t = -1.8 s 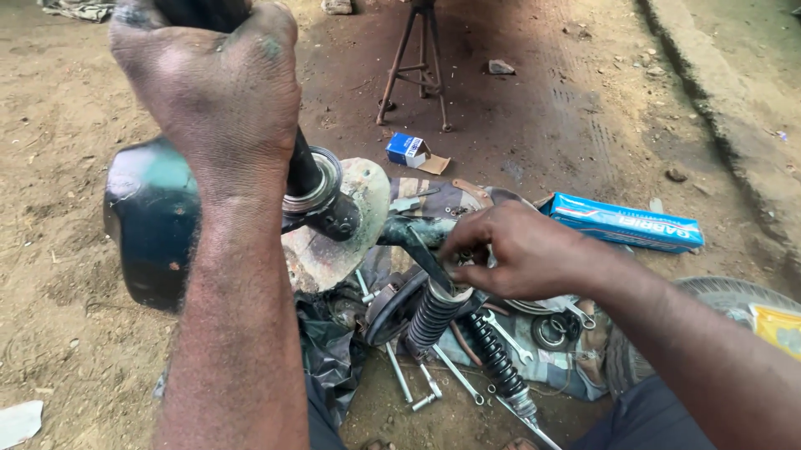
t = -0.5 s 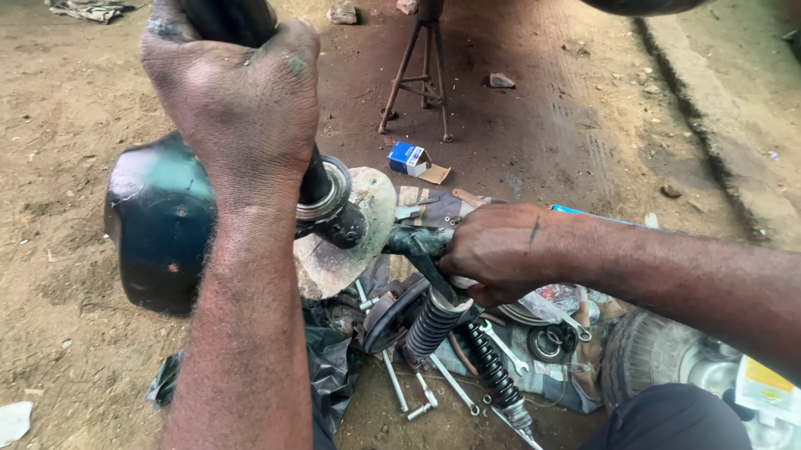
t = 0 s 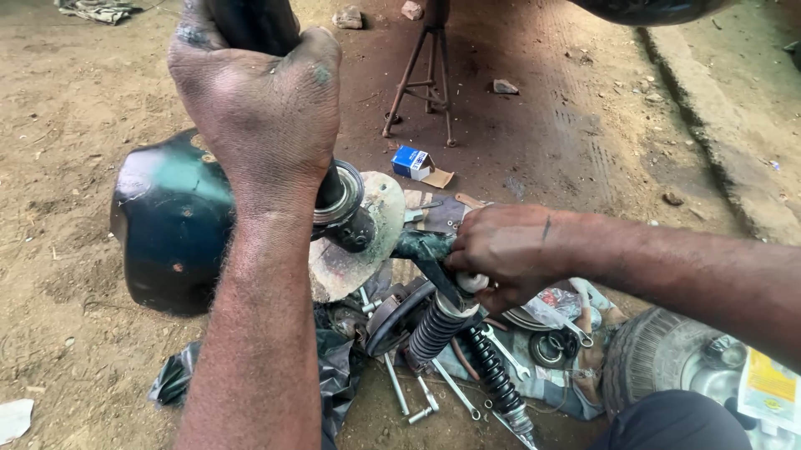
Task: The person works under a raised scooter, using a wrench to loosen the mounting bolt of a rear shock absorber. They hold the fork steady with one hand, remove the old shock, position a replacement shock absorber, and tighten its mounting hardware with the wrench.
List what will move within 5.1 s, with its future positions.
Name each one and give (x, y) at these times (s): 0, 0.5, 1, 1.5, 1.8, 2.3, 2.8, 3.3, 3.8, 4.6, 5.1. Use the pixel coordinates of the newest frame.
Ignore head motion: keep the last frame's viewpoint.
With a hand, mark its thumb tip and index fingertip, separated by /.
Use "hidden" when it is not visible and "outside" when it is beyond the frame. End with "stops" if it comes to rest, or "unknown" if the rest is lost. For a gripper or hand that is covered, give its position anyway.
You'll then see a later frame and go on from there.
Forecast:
steering fork assembly with black tube: (354, 233) (358, 229) (357, 230) (380, 231) (366, 239) (367, 233) (365, 234) (361, 235) (354, 230) (368, 226) (389, 161)
old dusty shock absorber: (436, 330) (436, 330) (441, 326) (444, 329) (453, 265) stops
round metal cap washer: (472, 281) (557, 271) hidden hidden hidden hidden hidden hidden hidden hidden hidden
left hand: (316, 39)/(288, 46) (327, 46)/(296, 40) (347, 98)/(333, 87) (379, 110)/(363, 92) (349, 117)/(339, 120) (356, 106)/(342, 109) (355, 109)/(337, 111) (348, 115)/(334, 120) (340, 109)/(326, 117) (365, 97)/(338, 96) (384, 41)/(370, 7)
right hand: (494, 288)/(473, 269) (564, 251)/(546, 251) (426, 330)/(451, 303) (433, 344)/(451, 319) (481, 326)/(498, 302) (471, 296)/(488, 276) (475, 299)/(490, 281) (519, 319)/(523, 317) (482, 361)/(477, 343) (428, 379)/(443, 374) (431, 360)/(429, 368)

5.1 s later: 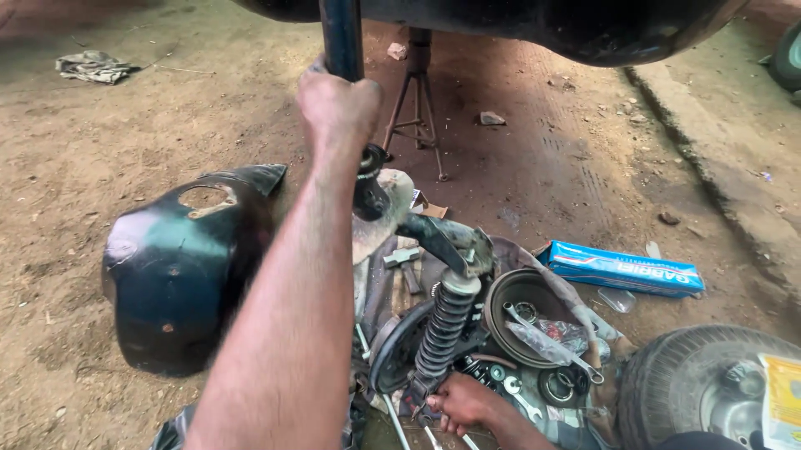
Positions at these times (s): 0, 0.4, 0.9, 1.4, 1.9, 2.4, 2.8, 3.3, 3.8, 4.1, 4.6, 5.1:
steering fork assembly with black tube: (372, 204) (363, 188) (368, 179) (368, 185) (368, 185) (368, 185) (368, 185) (368, 185) (368, 185) (368, 185) (368, 185) (337, 237)
old dusty shock absorber: (442, 330) (442, 330) (442, 330) (442, 330) (442, 330) (442, 330) (442, 330) (442, 330) (442, 330) (442, 330) (439, 308) (433, 346)
long mounting bolt: hidden hidden hidden hidden hidden (436, 385) (452, 427) (518, 412) (543, 405) hidden hidden hidden
left hand: (356, 94)/(341, 62) (357, 83)/(348, 65) (370, 88)/(313, 57) (407, 362)/(424, 372) (416, 349)/(412, 362) (406, 360)/(413, 359) (409, 360)/(413, 358) (451, 421)/(458, 425) (525, 387)/(537, 398) (534, 414)/(529, 398) (339, 27)/outside (291, 39)/(263, 14)
right hand: (431, 399)/(431, 408) (436, 391)/(443, 407) (433, 382)/(439, 399) (434, 386)/(438, 406) (436, 396)/(449, 387) (437, 382)/(442, 399) (465, 436)/outside (524, 423)/(524, 419) (550, 412)/(551, 402) (547, 380)/(553, 367) (412, 302)/(423, 283) (412, 342)/(419, 324)

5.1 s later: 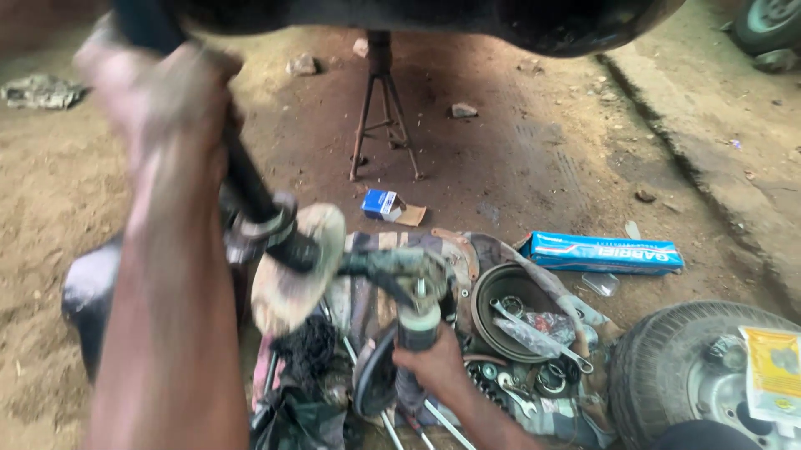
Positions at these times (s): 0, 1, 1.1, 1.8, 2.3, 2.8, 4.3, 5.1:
steering fork assembly with black tube: (300, 256) (332, 290) (340, 273) (409, 230) (421, 229) (419, 236) (413, 219) (424, 205)
old dusty shock absorber: (416, 356) (405, 441) (415, 399) (444, 339) (458, 393) (466, 389) (539, 197) (624, 277)
left hand: (221, 52)/(186, 27) (257, 83)/(201, 41) (284, 93)/(240, 60) (421, 83)/(400, 43) (423, 78)/(405, 49) (415, 86)/(393, 57) (406, 86)/(385, 60) (421, 96)/(374, 48)
right hand: (397, 350)/(403, 332) (390, 446)/(389, 415) (390, 422)/(395, 385) (425, 355)/(430, 316) (443, 390)/(443, 357) (451, 418)/(448, 389) (548, 182)/(547, 185) (639, 264)/(632, 253)

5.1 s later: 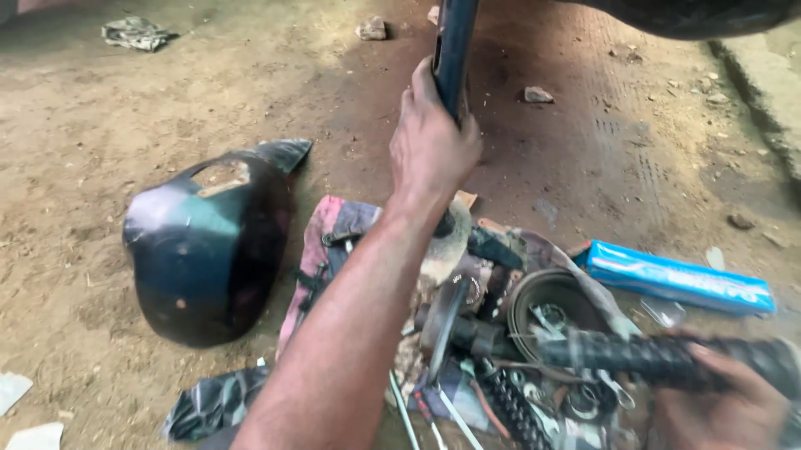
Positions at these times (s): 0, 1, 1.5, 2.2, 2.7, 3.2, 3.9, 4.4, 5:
steering fork assembly with black tube: (444, 231) (417, 255) stops
old dusty shock absorber: (663, 360) (321, 361) stops
new shock absorber with glossy black spring: (516, 413) (519, 443) outside outside outside outside outside outside (479, 449)
small silver nut: hidden hidden hidden hidden (522, 431) (519, 431) (513, 431) (527, 405) (523, 398)
left hand: (456, 119)/(413, 65) outside/(389, 436) outside outside outside outside/(470, 445) outside outside outside
right hand: (690, 347)/(685, 331) outside/(482, 421) outside (561, 447)/outside (531, 435)/(524, 424) (501, 391)/(532, 411) (532, 435)/(531, 441) (522, 406)/(523, 397) (521, 395)/(525, 399)

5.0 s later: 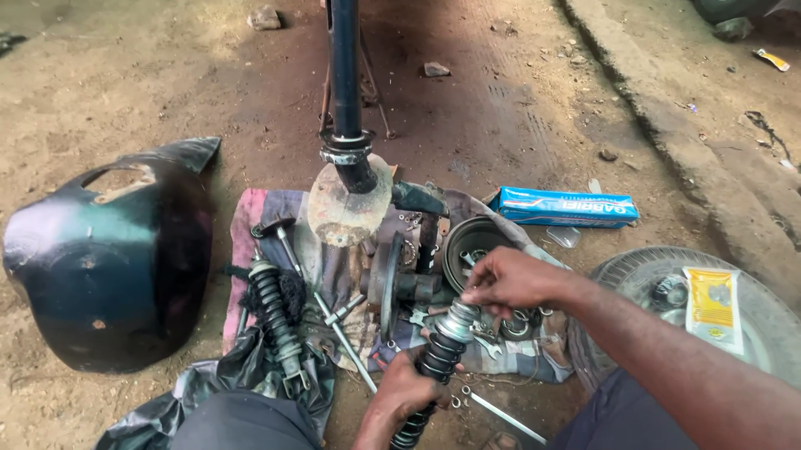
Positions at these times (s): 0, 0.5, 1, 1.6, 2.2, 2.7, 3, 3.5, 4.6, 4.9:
small silver nut: (468, 300) (465, 288) (462, 287) (463, 287) (468, 286) (471, 283) (468, 265) hidden hidden hidden
right hand: (466, 297)/(469, 301) (464, 291)/(470, 295) (466, 296)/(454, 289) (465, 298)/(453, 289) (472, 291)/(461, 286) (466, 284)/(473, 289) (476, 273)/(468, 262) (473, 279)/(470, 267) (474, 322)/(470, 308) (479, 326)/(466, 307)

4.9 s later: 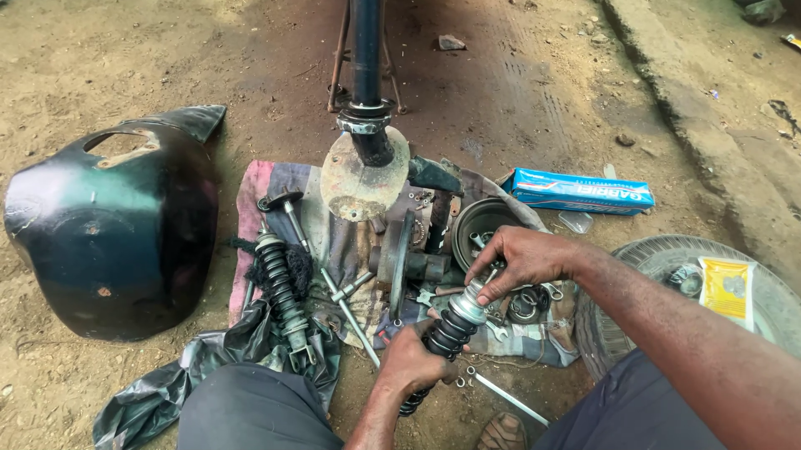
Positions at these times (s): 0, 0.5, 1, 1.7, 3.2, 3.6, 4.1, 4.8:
new shock absorber with glossy black spring: (446, 340) (442, 339) (420, 340) (416, 323) (409, 339) (407, 332) (406, 335) (471, 264)
short open-ended wrench: (496, 329) (496, 329) (496, 329) (481, 314) (452, 320) (431, 327) (429, 334) (479, 329)
left hand: (452, 379)/(448, 338) (446, 375)/(441, 338) (427, 369)/(414, 326) (449, 340)/(432, 307) (435, 342)/(428, 325) (433, 327)/(424, 320) (425, 334)/(417, 321) (520, 244)/(466, 223)
right hand: (484, 306)/(471, 286) (488, 310)/(478, 292) (487, 295)/(490, 285) (484, 329)/(487, 324) (479, 323)/(488, 340) (453, 345)/(450, 346) (455, 339)/(459, 332) (449, 324)/(451, 279)

